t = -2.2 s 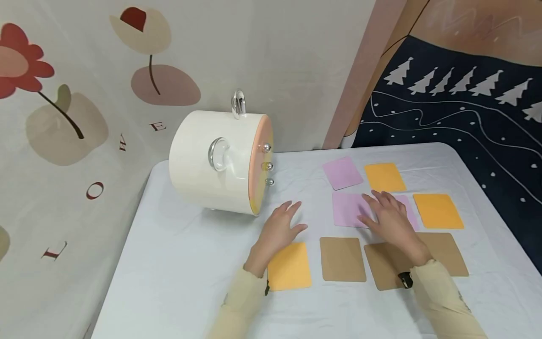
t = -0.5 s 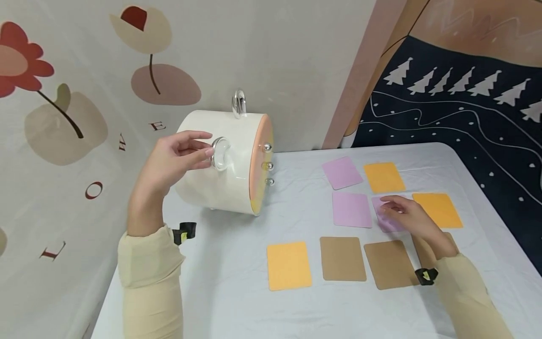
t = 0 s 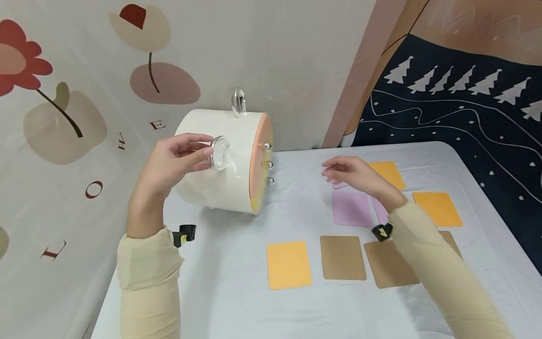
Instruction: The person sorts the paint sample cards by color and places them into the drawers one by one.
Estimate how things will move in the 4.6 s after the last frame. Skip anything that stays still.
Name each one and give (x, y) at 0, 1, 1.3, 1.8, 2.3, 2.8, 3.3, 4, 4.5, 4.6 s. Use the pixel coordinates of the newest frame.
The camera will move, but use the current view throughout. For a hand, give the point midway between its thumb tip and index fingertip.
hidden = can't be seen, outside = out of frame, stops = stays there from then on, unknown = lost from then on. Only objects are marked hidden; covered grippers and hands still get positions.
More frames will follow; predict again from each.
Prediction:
peach drawer: (261, 154) (260, 154) (261, 155) (273, 156) (282, 156) stops
right hand: (319, 169) (257, 144) (258, 144) (286, 146) (305, 150) (335, 136) (390, 165) (396, 200) stops

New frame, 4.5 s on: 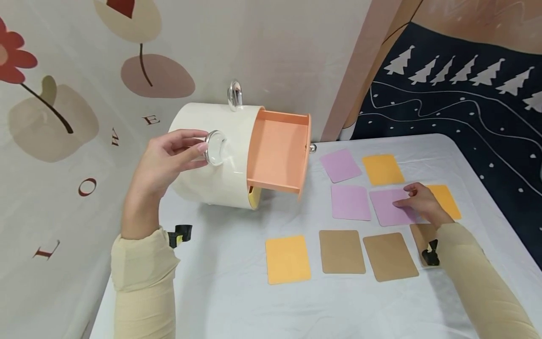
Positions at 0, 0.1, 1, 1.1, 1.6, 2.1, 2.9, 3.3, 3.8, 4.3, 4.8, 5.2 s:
purple paint sample card: (393, 207) (393, 208) (392, 185) (390, 179) (368, 150) (321, 131) (279, 132) (274, 155) stops
right hand: (394, 197) (393, 197) (409, 171) (408, 164) (389, 131) (341, 110) (297, 112) (306, 109) (346, 128) (360, 176) (358, 189) (356, 194)

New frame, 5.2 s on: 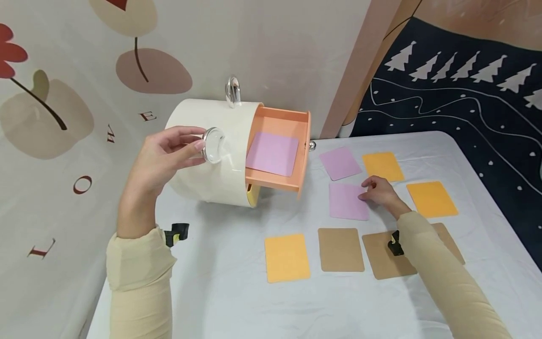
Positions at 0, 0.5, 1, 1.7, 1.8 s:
purple paint sample card: (349, 202) (348, 203) (347, 203) (365, 169) (367, 160)
right hand: (355, 192) (353, 196) (356, 196) (383, 157) (387, 146)

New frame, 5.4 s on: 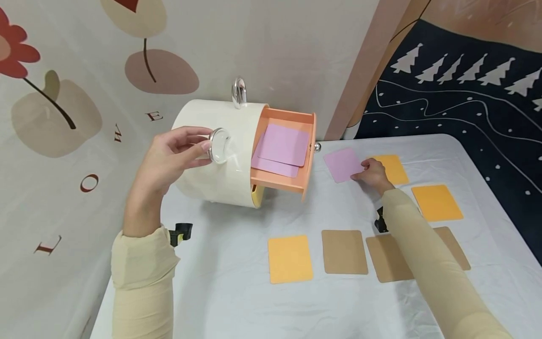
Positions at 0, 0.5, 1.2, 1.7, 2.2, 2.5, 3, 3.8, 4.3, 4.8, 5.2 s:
peach drawer: (284, 150) (284, 150) (284, 150) (284, 150) (284, 150) (284, 150) (284, 150) (284, 150) (283, 150) (269, 150) (262, 147)
purple paint sample card: (344, 165) (345, 167) (353, 152) (354, 108) (305, 115) (288, 119) (287, 120) (284, 144) (284, 144) (284, 144) hidden
right hand: (351, 171) (357, 172) (367, 155) (372, 113) (325, 118) (308, 122) (305, 123) (318, 132) (313, 147) (284, 142) (265, 141)

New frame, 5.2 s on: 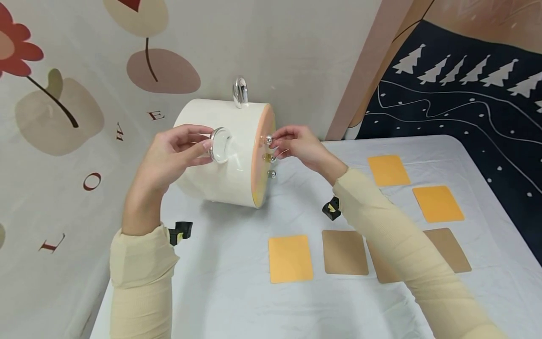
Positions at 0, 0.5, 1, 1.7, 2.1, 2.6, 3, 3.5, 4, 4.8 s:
yellow drawer: (263, 184) (263, 184) (262, 182) (284, 162) (290, 163) stops
right hand: (266, 141) (264, 156) (264, 158) (303, 160) (314, 161) (326, 158) (361, 167) (419, 204) (443, 232) (447, 238)

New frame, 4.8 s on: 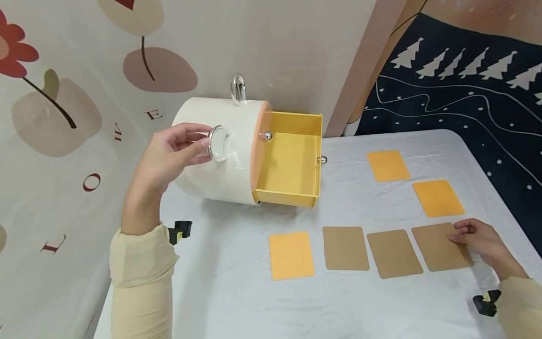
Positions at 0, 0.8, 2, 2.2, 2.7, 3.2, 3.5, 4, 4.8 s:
brown paint sample card: (442, 247) (449, 221) (324, 138) (309, 142) (297, 152) (289, 164) stops
right hand: (448, 233) (465, 205) (342, 121) (325, 124) (306, 129) (323, 133) (347, 142) (377, 183) (395, 234)

